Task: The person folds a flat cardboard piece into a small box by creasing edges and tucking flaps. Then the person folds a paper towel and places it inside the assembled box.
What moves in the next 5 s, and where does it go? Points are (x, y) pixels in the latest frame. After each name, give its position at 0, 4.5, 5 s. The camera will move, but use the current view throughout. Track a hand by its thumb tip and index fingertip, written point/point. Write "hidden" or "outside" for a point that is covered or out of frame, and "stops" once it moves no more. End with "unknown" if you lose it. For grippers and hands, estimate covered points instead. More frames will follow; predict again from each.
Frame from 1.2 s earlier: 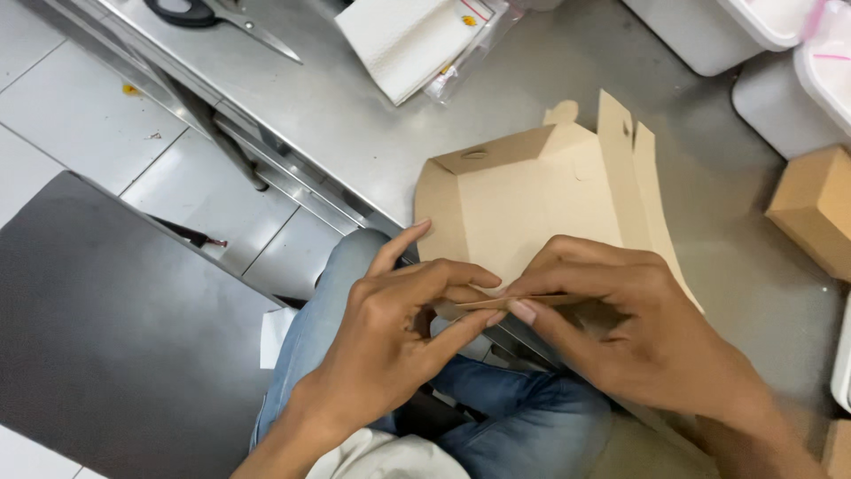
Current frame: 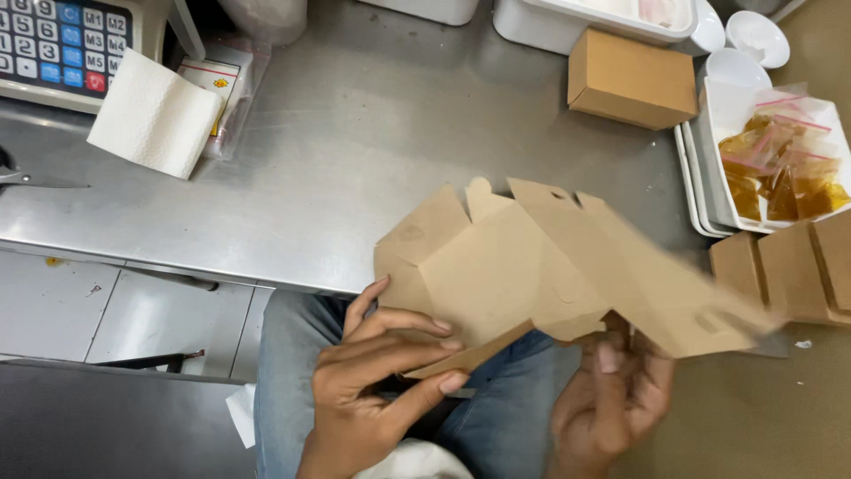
brown cardboard folding box: (532, 279) (460, 274) (436, 275)
right hand: (604, 356)/(646, 312) (510, 348)/(517, 355) (521, 340)/(534, 321)

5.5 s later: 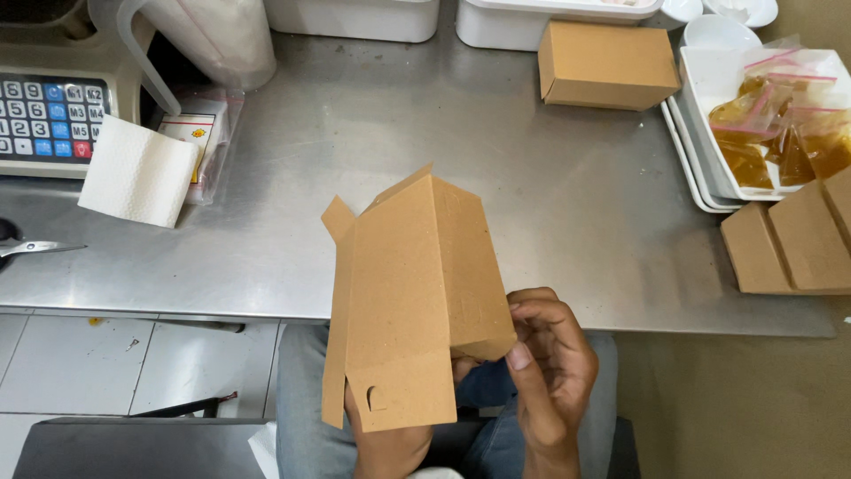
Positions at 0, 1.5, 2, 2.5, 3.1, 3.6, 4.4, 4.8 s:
brown cardboard folding box: (415, 295) (396, 389) (390, 432) (423, 335) (428, 206) (461, 165) (435, 132) (450, 148)
right hand: (514, 347)/(508, 315) (517, 462)/(513, 432) (519, 467)/(508, 463) (567, 411)/(552, 403) (707, 228)/(580, 160) (601, 94)/(565, 44) (510, 68)/(507, 51) (506, 99)/(521, 93)

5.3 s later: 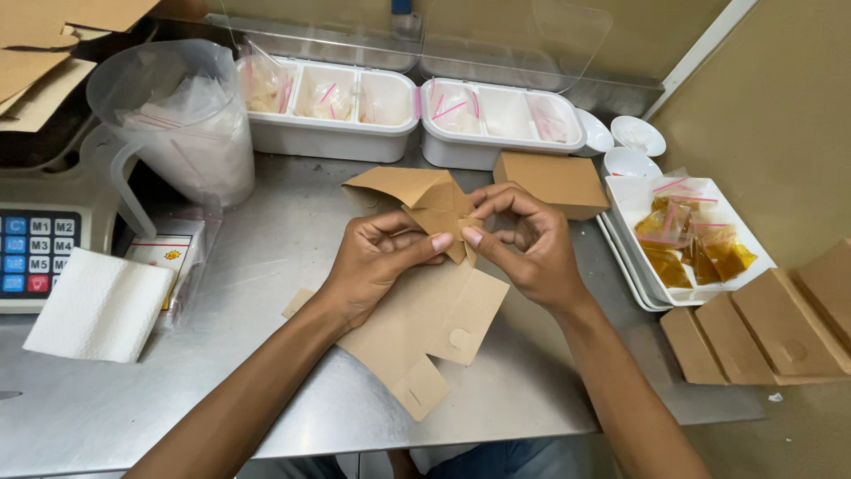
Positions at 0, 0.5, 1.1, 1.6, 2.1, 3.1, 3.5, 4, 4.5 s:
brown cardboard folding box: (419, 277) (412, 274) (408, 205) (391, 193) (352, 188) (376, 200) (396, 220) (413, 201) (411, 227)
left hand: (450, 242)/(446, 230) (446, 239)/(434, 217) (435, 227)/(419, 191) (419, 209)/(400, 185) (335, 161)/(327, 153) (381, 187)/(372, 183) (397, 215)/(414, 197) (429, 255)/(431, 229) (416, 216)/(384, 150)
right hand: (469, 234)/(478, 223) (477, 223)/(475, 210) (478, 232)/(464, 192) (473, 235)/(449, 194) (393, 338)/(397, 263) (380, 314)/(418, 299) (405, 328)/(434, 263) (449, 235)/(488, 225) (432, 263)/(429, 257)

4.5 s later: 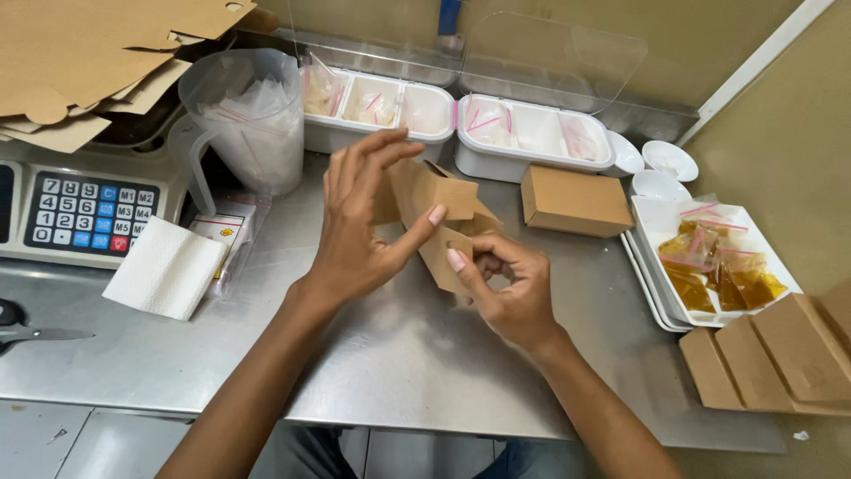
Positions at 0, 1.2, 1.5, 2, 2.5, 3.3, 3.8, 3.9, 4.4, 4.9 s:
brown cardboard folding box: (439, 224) (482, 252) (489, 263) (508, 251) (499, 238) (495, 237) (503, 235) (502, 237) (500, 243) (504, 234)
left hand: (445, 210)/(422, 148) (442, 227)/(455, 216) (460, 238)/(477, 232) (458, 227)/(465, 212) (468, 240)/(465, 229) (462, 229)/(462, 221) (463, 234)/(465, 221) (466, 236)/(468, 224) (465, 242)/(470, 243) (457, 234)/(456, 208)
right hand: (455, 258)/(453, 253) (557, 239)/(511, 258) (526, 261)/(505, 270) (495, 242)/(495, 241) (486, 245)/(485, 234) (482, 244)/(486, 239) (487, 237)/(491, 233) (485, 238)/(489, 236) (484, 249)/(483, 241) (474, 259)/(465, 225)

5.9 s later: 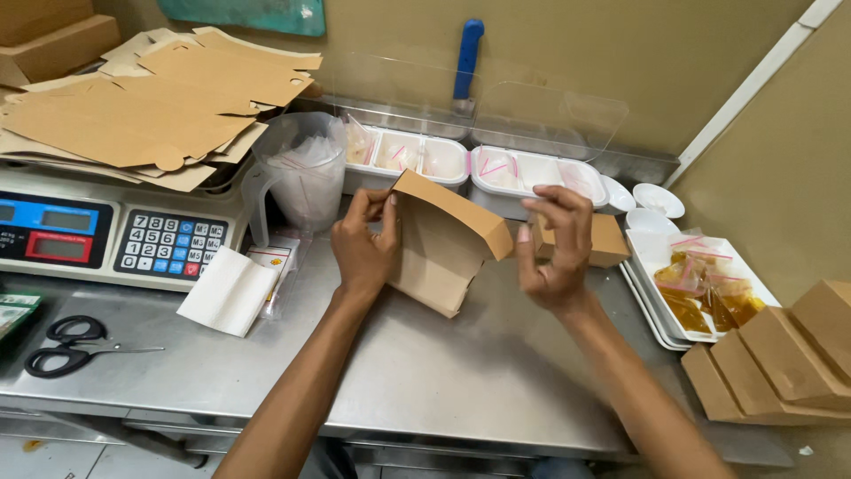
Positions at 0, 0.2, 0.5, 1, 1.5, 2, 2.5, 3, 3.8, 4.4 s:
left hand: (390, 200)/(390, 198) (387, 201)/(382, 199) (388, 203)/(387, 194) (381, 201)/(385, 195) (399, 198)/(391, 195) (484, 255)/(472, 245) (467, 241)/(472, 237) (479, 257)/(481, 253) stops
right hand: (527, 226)/(522, 204) (534, 226)/(516, 212) (534, 231)/(511, 223) (523, 236)/(518, 255) (513, 238)/(512, 240) (503, 246)/(505, 245) (508, 239)/(500, 243) (498, 248)/(496, 242) (491, 256)/(496, 251) (499, 250)/(501, 251)

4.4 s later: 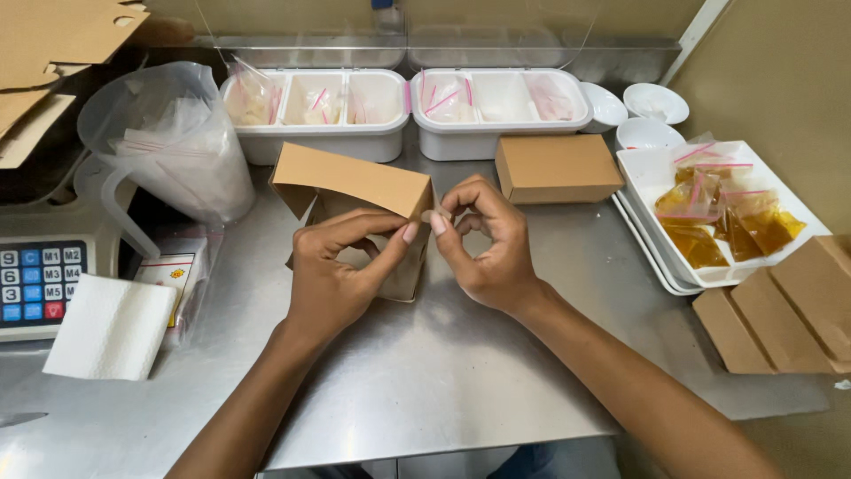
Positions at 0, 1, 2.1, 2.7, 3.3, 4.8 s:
left hand: (412, 229)/(415, 226) (410, 228)/(412, 222) (402, 224)/(398, 207) (405, 230)/(400, 214) (401, 220)/(391, 204) (266, 207)/(376, 207)
right hand: (437, 213)/(440, 213) (434, 213)/(435, 213) (419, 222)/(424, 209) (417, 226)/(419, 212) (409, 232)/(408, 207) (440, 191)/(455, 160)

